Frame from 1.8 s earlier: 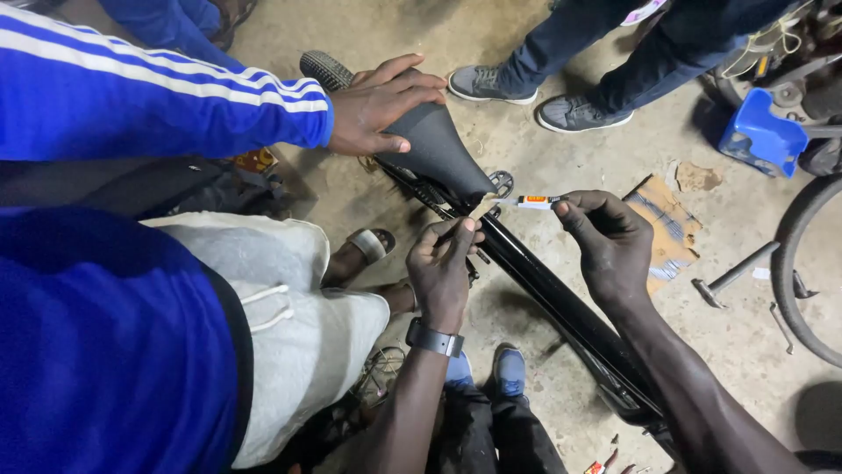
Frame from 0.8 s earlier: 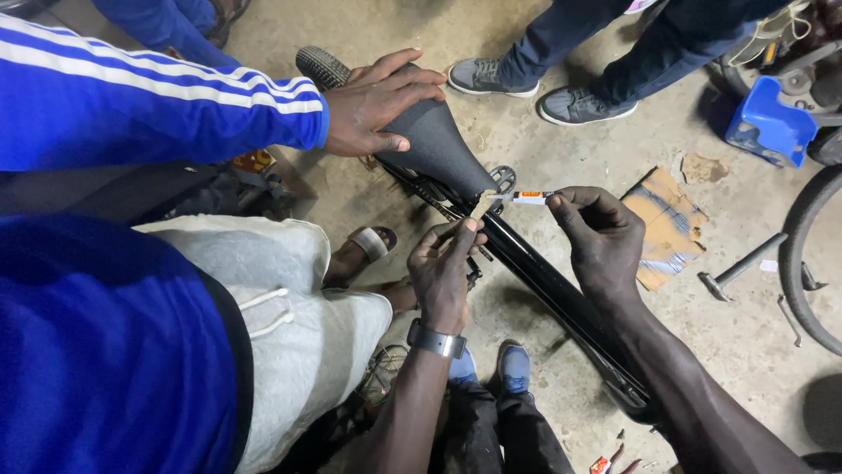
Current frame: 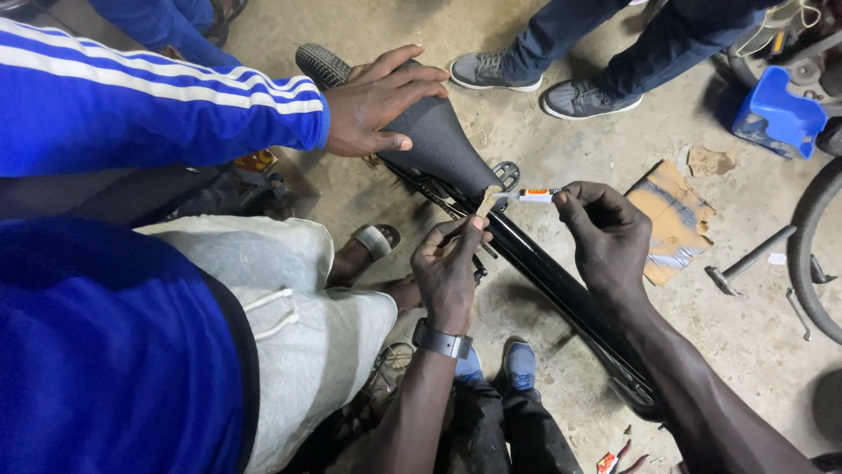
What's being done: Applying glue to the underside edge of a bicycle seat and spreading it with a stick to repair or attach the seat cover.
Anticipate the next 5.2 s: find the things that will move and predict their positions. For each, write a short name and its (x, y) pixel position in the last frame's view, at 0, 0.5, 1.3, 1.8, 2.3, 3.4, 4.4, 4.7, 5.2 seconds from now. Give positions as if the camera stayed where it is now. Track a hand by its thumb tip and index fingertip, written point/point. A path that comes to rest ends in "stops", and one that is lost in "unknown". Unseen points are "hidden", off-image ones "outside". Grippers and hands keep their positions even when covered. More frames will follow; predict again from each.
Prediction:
small white and orange glue tube: (535, 195) (528, 197) (525, 206) (523, 204) (523, 214) (535, 188) (536, 196) (534, 195) (552, 203)
right hand: (555, 196)/(560, 198) (548, 195)/(552, 200) (538, 205)/(543, 210) (539, 202)/(544, 207) (541, 213)/(546, 214) (553, 190)/(556, 193) (556, 200)/(558, 203) (552, 196)/(556, 201) (572, 207)/(572, 211)

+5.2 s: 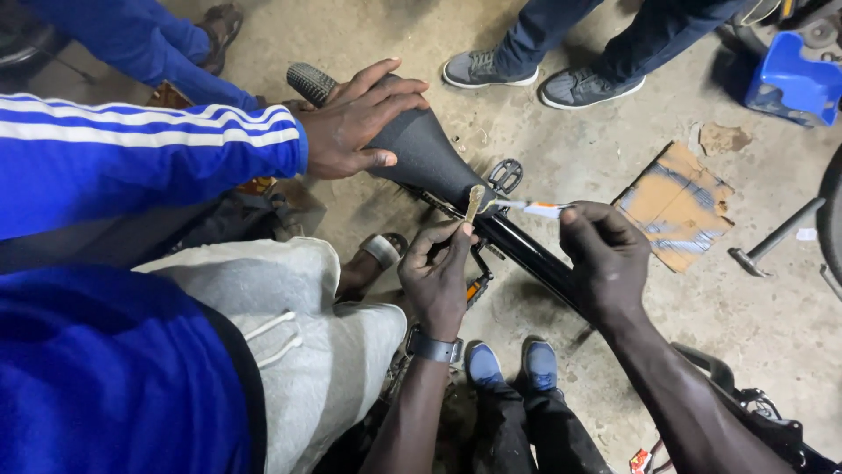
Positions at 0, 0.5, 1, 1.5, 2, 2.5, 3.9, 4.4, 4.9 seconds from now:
small white and orange glue tube: (542, 208) (549, 185) (529, 240) (542, 240) (524, 209) (513, 213) (498, 182) stops
small seat cover patch, black with tan underside: (474, 203) (472, 212) (502, 243) (518, 249) (512, 228) (510, 228) (485, 205) (484, 205) (478, 196)
left hand: (468, 227)/(462, 221) (470, 237)/(468, 238) (502, 272)/(494, 282) (527, 279)/(528, 285) (495, 240)/(482, 220) (498, 236)/(488, 225) (474, 211)/(467, 212) (472, 211)/(465, 211) (476, 189)/(465, 186)
right hand: (562, 210)/(564, 214) (574, 207)/(570, 194) (519, 280)/(528, 268) (540, 279)/(547, 268) (543, 229)/(544, 224) (529, 232)/(531, 226) (494, 194)/(500, 192) (496, 194)/(502, 191) (491, 189)/(501, 184)

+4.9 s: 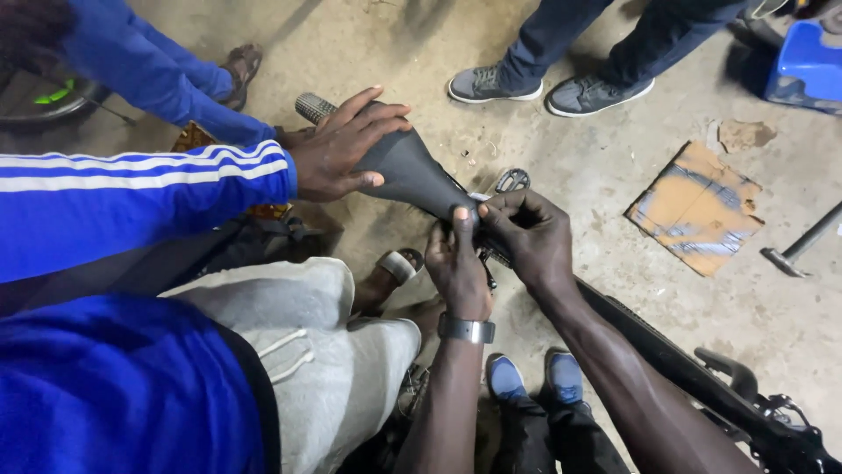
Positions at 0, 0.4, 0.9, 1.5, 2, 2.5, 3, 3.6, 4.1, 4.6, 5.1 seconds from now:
small white and orange glue tube: (488, 194) (490, 190) (480, 199) (476, 201) (492, 194) (552, 194) (501, 173) (499, 178) (540, 173) (552, 204) (528, 236)
left hand: (466, 206)/(458, 203) (469, 208)/(469, 206) (439, 221)/(459, 214) (462, 216)/(467, 210) (483, 212)/(477, 215) (475, 218)/(475, 222) (459, 221)/(450, 219) (460, 223)/(454, 222) (485, 206)/(464, 200) (496, 207)/(466, 208) (460, 212)/(459, 207)
right hand: (483, 205)/(493, 199) (488, 212)/(495, 204) (478, 214)/(484, 203) (484, 207)/(486, 196) (509, 193)/(504, 190) (565, 217)/(575, 187) (506, 197)/(516, 176) (501, 201)/(512, 186) (545, 196)/(548, 188) (574, 217)/(572, 212) (547, 245)/(549, 239)

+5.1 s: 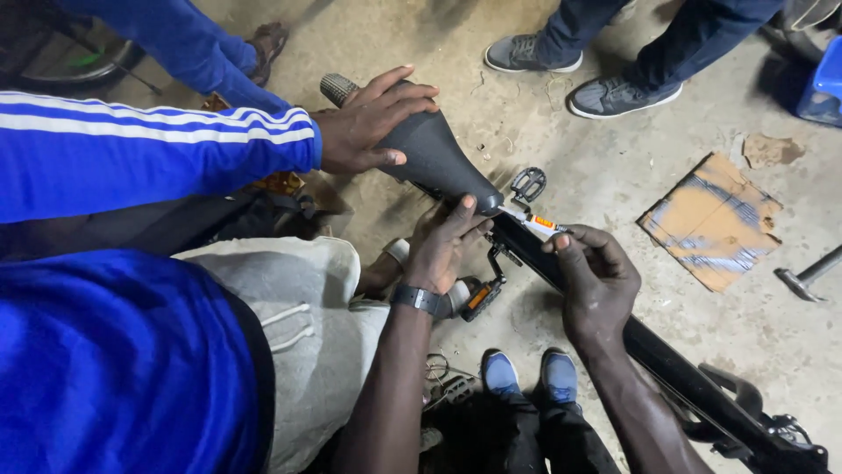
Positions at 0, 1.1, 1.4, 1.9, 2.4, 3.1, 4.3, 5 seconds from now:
small white and orange glue tube: (539, 225) (511, 238) (504, 243) (505, 243) (528, 242) (542, 174) (489, 164) (499, 164)
right hand: (558, 236)/(560, 230) (519, 252)/(531, 252) (513, 260)/(525, 262) (513, 257)/(524, 261) (535, 261)/(534, 264) (560, 178)/(563, 173) (500, 141)/(500, 149) (512, 140)/(512, 148)

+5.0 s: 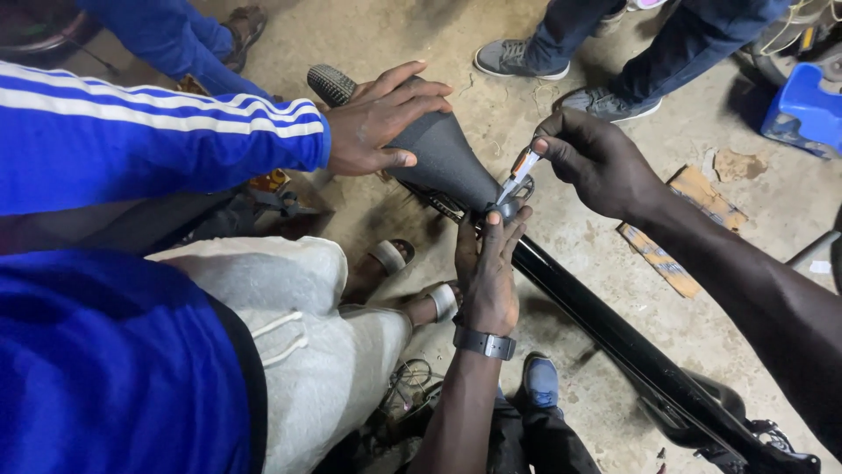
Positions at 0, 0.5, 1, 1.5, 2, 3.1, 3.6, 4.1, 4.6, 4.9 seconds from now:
small white and orange glue tube: (521, 167) (524, 167) (530, 169) (537, 169) (542, 171) (545, 186) (551, 189) (548, 197) (546, 198) (535, 204)
left hand: (494, 213)/(488, 198) (494, 213)/(489, 200) (495, 215)/(492, 203) (509, 208)/(480, 200) (518, 210)/(491, 199) (524, 211)/(480, 200) (523, 207)/(490, 200) (517, 209)/(497, 201) (520, 220)/(488, 206) (488, 212)/(487, 201)
right hand: (537, 142)/(535, 151) (539, 143)/(537, 151) (546, 145)/(542, 152) (554, 145)/(549, 155) (557, 148)/(554, 159) (564, 167)/(554, 180) (572, 170)/(563, 182) (568, 183)/(558, 192) (565, 185)/(553, 193) (556, 200)/(546, 207)

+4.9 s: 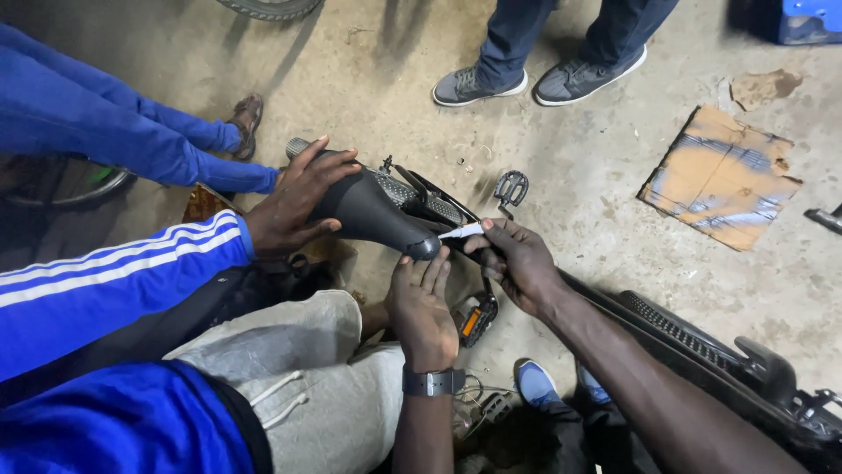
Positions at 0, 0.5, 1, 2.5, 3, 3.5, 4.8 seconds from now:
small white and orange glue tube: (467, 230) (484, 236) (395, 303) (391, 281) (392, 300) (398, 292) (395, 282)
left hand: (408, 258)/(414, 244) (420, 269)/(434, 251) (408, 311)/(410, 294) (393, 291)/(392, 262) (399, 305)/(401, 287) (402, 301)/(413, 281) (400, 295)/(403, 269)
right hand: (485, 221)/(478, 230) (500, 245)/(498, 248) (469, 259)/(482, 285) (441, 239)/(442, 239) (444, 238)/(443, 238) (480, 230)/(469, 231) (441, 259)/(445, 261)

